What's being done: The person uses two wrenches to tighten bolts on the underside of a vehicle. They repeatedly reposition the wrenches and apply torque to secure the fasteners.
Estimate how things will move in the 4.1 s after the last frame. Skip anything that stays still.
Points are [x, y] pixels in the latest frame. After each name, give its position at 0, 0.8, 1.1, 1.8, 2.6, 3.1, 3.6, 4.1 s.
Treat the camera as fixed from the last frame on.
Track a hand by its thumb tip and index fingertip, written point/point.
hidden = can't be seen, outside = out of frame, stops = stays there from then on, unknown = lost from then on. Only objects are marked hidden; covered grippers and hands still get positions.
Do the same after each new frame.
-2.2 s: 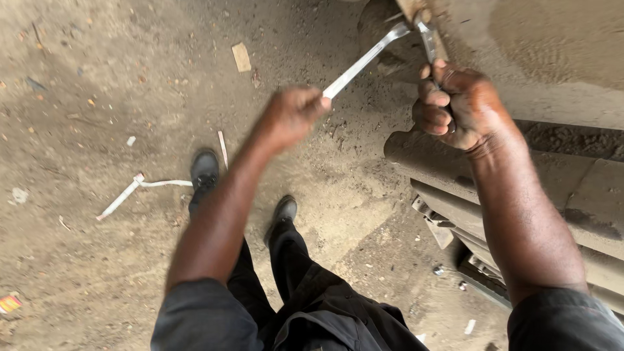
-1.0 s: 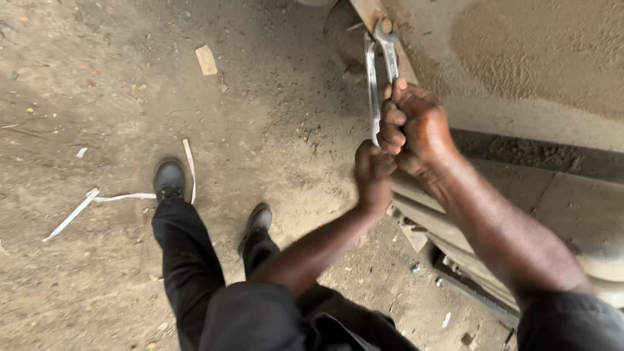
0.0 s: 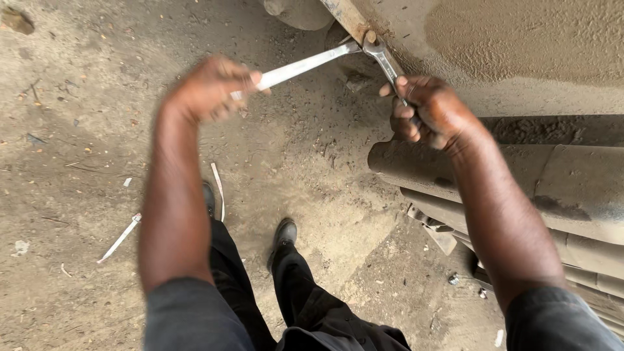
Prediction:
long silver offset ring wrench: [291, 70] [382, 83] [382, 74] [318, 76] [333, 101] [398, 74] [332, 103] [310, 77]
short silver open-end wrench: [396, 83] [400, 73] [400, 67] [393, 64] [398, 71] [402, 60] [407, 85] [400, 77]
left hand: [258, 78]/[262, 89] [411, 131]/[411, 121] [429, 125]/[428, 116] [306, 84]/[301, 105] [311, 115]/[314, 135] [447, 116]/[445, 107] [323, 134]/[320, 147] [280, 85]/[281, 81]
right hand: [401, 79]/[385, 96] [409, 81]/[400, 98] [406, 70]/[396, 85] [398, 57]/[386, 77] [403, 75]/[390, 84] [406, 70]/[393, 76] [416, 85]/[391, 95] [403, 77]/[390, 88]

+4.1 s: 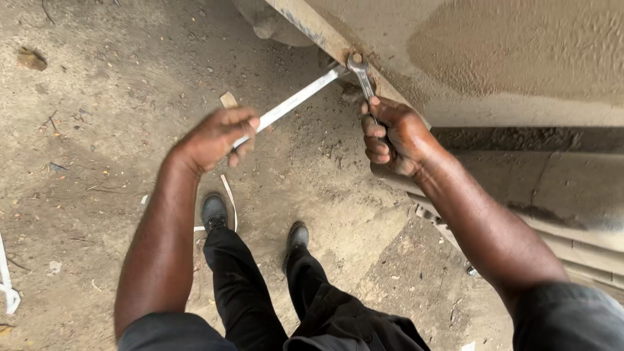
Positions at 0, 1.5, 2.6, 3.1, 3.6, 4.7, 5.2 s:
long silver offset ring wrench: [287, 105] [327, 138] [280, 107] [337, 138] [351, 83] [280, 103] [298, 101]
short silver open-end wrench: [371, 98] [382, 108] [368, 110] [361, 109] [352, 97] [363, 109] [370, 105]
left hand: [257, 118]/[260, 111] [315, 167]/[315, 170] [258, 121]/[249, 121] [316, 162]/[331, 147] [379, 110]/[385, 101] [252, 117]/[257, 123] [271, 123]/[269, 129]
right hand: [374, 98]/[362, 109] [385, 100]/[371, 118] [372, 109]/[370, 125] [367, 104]/[363, 123] [356, 95]/[350, 114] [370, 107]/[358, 119] [373, 103]/[365, 119]

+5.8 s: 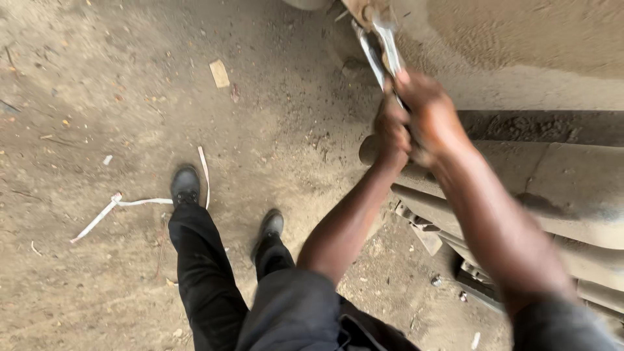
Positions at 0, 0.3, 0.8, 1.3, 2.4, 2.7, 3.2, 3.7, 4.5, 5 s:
long silver offset ring wrench: [380, 76] [320, 75] [324, 75] [347, 96] [348, 103] [333, 118] [301, 54] [316, 86] [356, 112] [307, 74]
short silver open-end wrench: [398, 70] [407, 71] [379, 61] [379, 62] [392, 76] [391, 77] [393, 76] [389, 76] [388, 65] [386, 70]
left hand: [400, 97]/[407, 106] [312, 94]/[307, 108] [317, 81]/[310, 82] [338, 113]/[346, 114] [370, 117]/[375, 119] [323, 141]/[323, 148] [279, 62]/[272, 69] [303, 101]/[295, 111] [386, 133]/[376, 125] [290, 91]/[281, 112]
right hand: [404, 73]/[387, 90] [416, 70]/[401, 88] [386, 61]/[372, 73] [382, 66]/[368, 70] [403, 75]/[385, 80] [398, 76]/[385, 87] [397, 72]/[386, 83] [392, 70]/[385, 86] stops

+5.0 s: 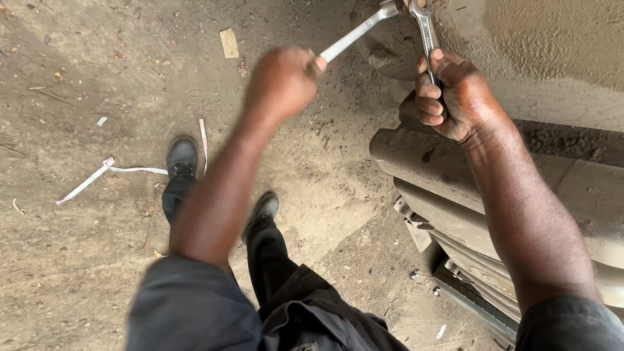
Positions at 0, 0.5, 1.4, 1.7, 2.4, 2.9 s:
long silver offset ring wrench: [341, 45] [338, 18] [381, 78] [390, 80] [415, 50] [420, 43]
left hand: [320, 61]/[306, 84] [316, 47]/[303, 57] [354, 106]/[367, 91] [370, 107]/[369, 90] [416, 55]/[415, 67] [443, 67]/[432, 51]
right hand: [441, 50]/[424, 68] [436, 48]/[420, 65] [438, 46]/[425, 63] [437, 44]/[419, 63] [431, 42]/[415, 57] [438, 39]/[424, 55]

